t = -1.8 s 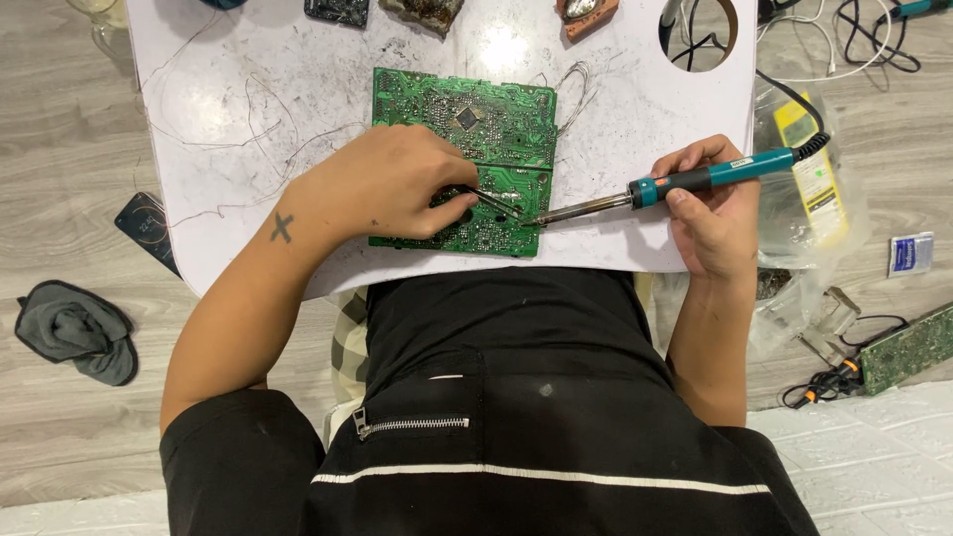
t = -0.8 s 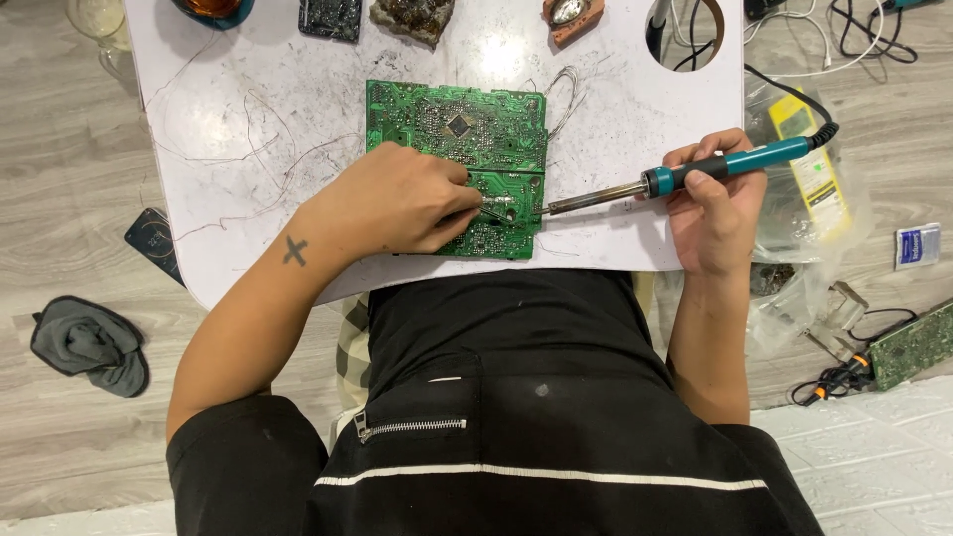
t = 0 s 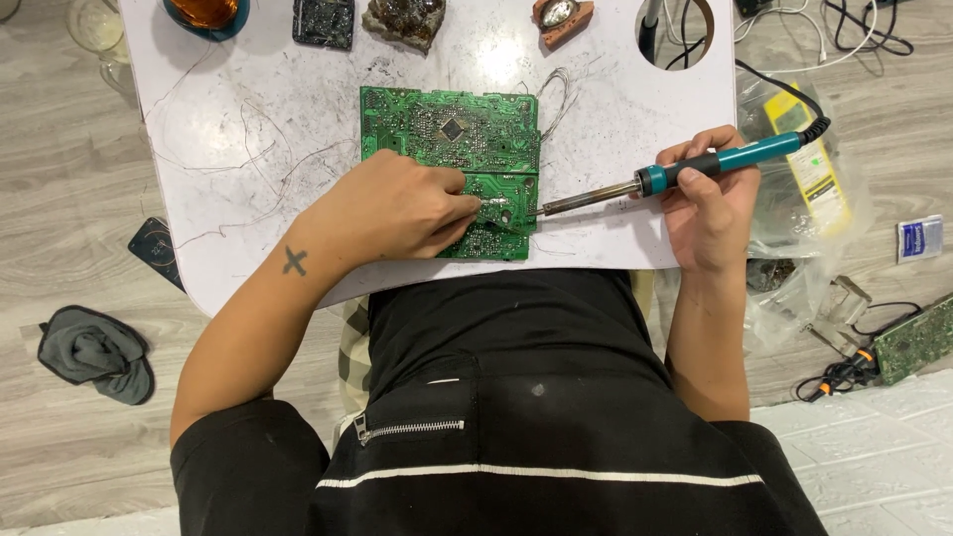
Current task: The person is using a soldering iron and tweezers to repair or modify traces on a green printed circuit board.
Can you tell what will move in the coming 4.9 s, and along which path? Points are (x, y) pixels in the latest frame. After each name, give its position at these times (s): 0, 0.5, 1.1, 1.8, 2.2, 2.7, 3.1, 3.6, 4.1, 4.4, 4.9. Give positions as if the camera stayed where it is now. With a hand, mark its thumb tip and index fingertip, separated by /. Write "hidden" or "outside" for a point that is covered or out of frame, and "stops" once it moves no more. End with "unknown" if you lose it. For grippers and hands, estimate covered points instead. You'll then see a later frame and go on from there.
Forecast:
teal soldering iron: (679, 174) (680, 173) (680, 172) (684, 170) (680, 171) (681, 172) (681, 170) (686, 165) (768, 88) outside outside
metal tweezers: (482, 217) (481, 216) (411, 219) (348, 218) (414, 222) (290, 192) (202, 170) (185, 177) (135, 185) (239, 227) (231, 162)
left hand: (460, 212)/(443, 216) (459, 210)/(441, 217) (387, 219)/(396, 214) (346, 223)/(346, 204) (390, 213)/(376, 226) (314, 213)/(317, 217) (186, 183)/(183, 182) (175, 199)/(165, 182) (133, 215)/(117, 198) (228, 209)/(229, 186) (219, 188)/(221, 174)
right hand: (678, 168)/(699, 152) (682, 167)/(702, 152) (687, 172)/(704, 151) (691, 171)/(707, 149) (688, 169)/(706, 145) (687, 170)/(705, 149) (688, 169)/(705, 148) (694, 165)/(710, 143) (789, 80)/(799, 66) outside outside

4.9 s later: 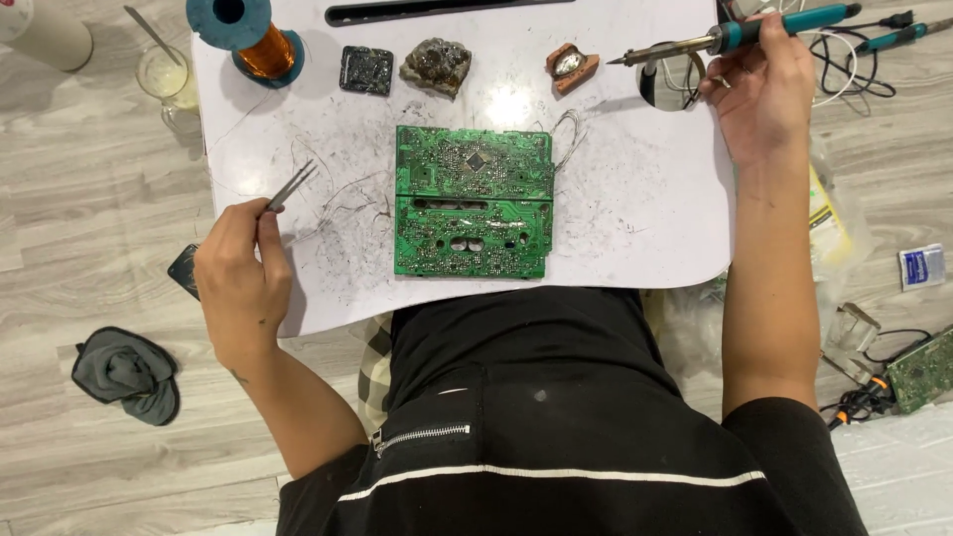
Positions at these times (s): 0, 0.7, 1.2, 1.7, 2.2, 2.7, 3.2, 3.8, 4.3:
teal soldering iron: (748, 33) (717, 57) (711, 60) (714, 63) (721, 60) (732, 56) (726, 59) (719, 58) (713, 56)
metal tweezers: (283, 192) (322, 223) (376, 236) (342, 222) stops
green circuit board: (474, 201) (474, 201) (474, 201) (474, 201) (474, 198) (482, 198) (465, 139) (475, 152) (486, 226)
left hand: (266, 217)/(268, 206) (306, 245)/(312, 228) (383, 255)/(385, 239) (373, 258)/(369, 227) (466, 262)/(473, 247) (473, 267)/(483, 236) (446, 119)/(461, 106) (457, 144)/(469, 113) (489, 304)/(480, 297)
right hand: (777, 18)/(745, 31) (761, 41)/(740, 42) (760, 44)/(741, 44) (767, 43)/(748, 47) (767, 44)/(751, 44) (774, 41)/(753, 42) (769, 44)/(751, 45) (760, 42)/(745, 43) (759, 45)/(747, 34)

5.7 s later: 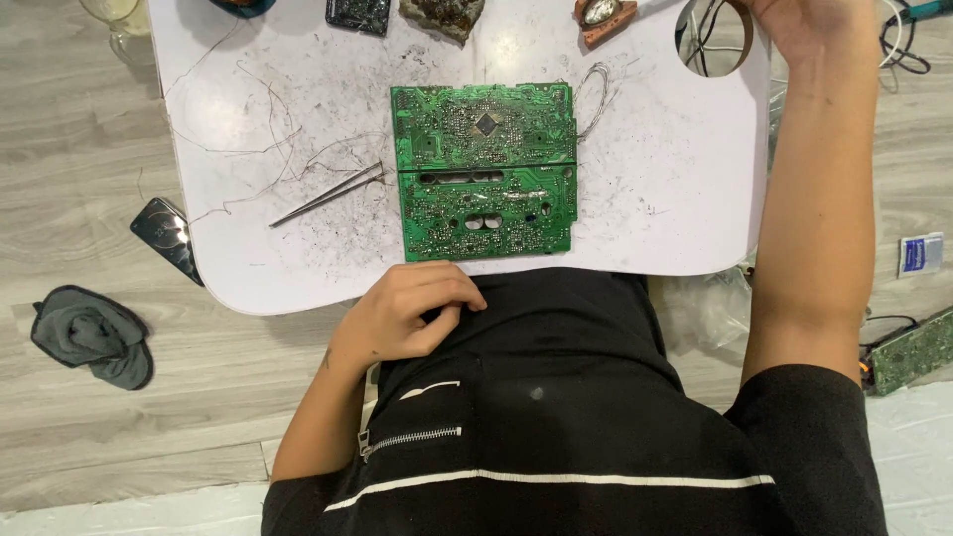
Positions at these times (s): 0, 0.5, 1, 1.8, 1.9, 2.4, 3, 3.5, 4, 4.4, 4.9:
left hand: (454, 295)/(480, 309) (447, 285)/(475, 300) (405, 315)/(396, 351) (331, 283)/(333, 288) (332, 283)/(334, 288) (334, 286)/(334, 287) (350, 303)/(347, 302) (367, 312)/(365, 312) (387, 346)/(385, 346) (374, 371)/(378, 369) (340, 321)/(345, 278)

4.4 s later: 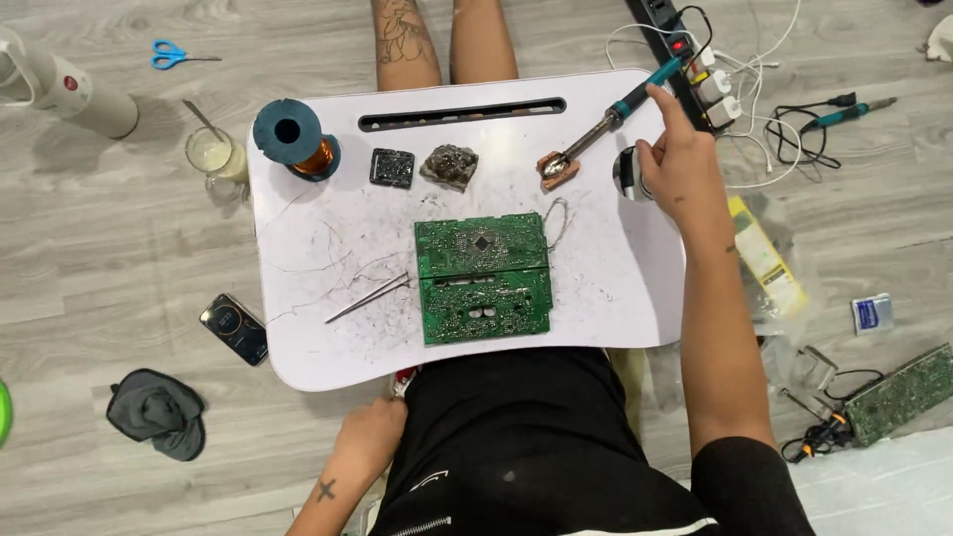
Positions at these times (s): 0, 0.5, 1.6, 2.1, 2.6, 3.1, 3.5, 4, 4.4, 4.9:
teal soldering iron: (622, 109) (617, 106) (672, 116) (693, 114) (709, 110) (729, 93) (715, 94) (711, 88) (691, 101) (686, 107)
small brick piece holding solder: (557, 170) (557, 170) (528, 176) (521, 185) (543, 173) stops
left hand: (389, 418)/(392, 417) (367, 350)/(370, 323) (523, 199)/(493, 170) (504, 199)/(485, 172) (446, 135)/(398, 14) (437, 176)/(423, 171) (433, 185)/(429, 194) (434, 189)/(426, 210) (434, 182)/(423, 206) (429, 176)/(419, 203)
right hand: (648, 149)/(649, 90) (635, 116)/(624, 94) (678, 134)/(697, 91) (699, 127)/(721, 94) (711, 130)/(735, 96) (750, 88)/(777, 86) (739, 89)/(749, 106) (734, 91)/(731, 81) (719, 94)/(710, 94) (722, 83)/(701, 106)

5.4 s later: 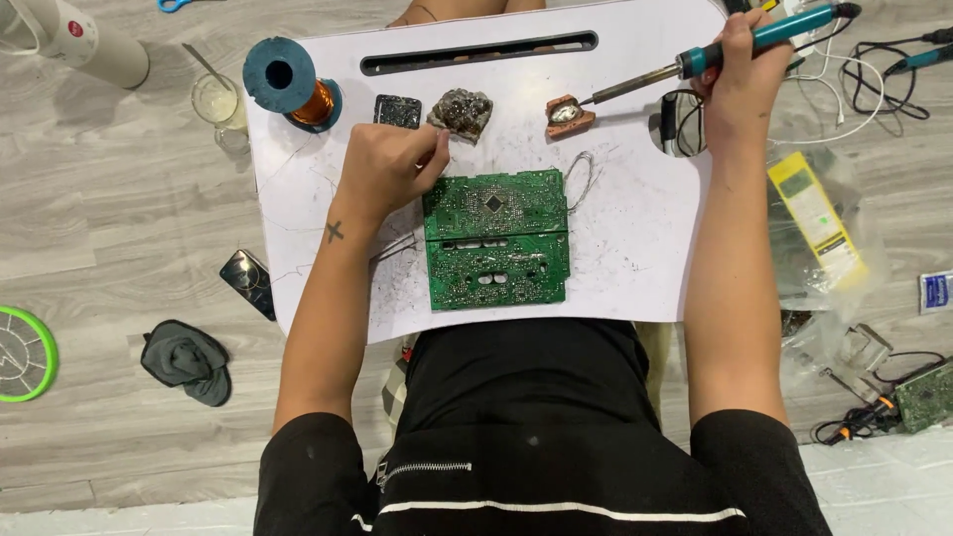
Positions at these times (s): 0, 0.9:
teal soldering iron: (706, 58) (685, 61)
right hand: (734, 22)/(732, 39) (709, 22)/(713, 43)

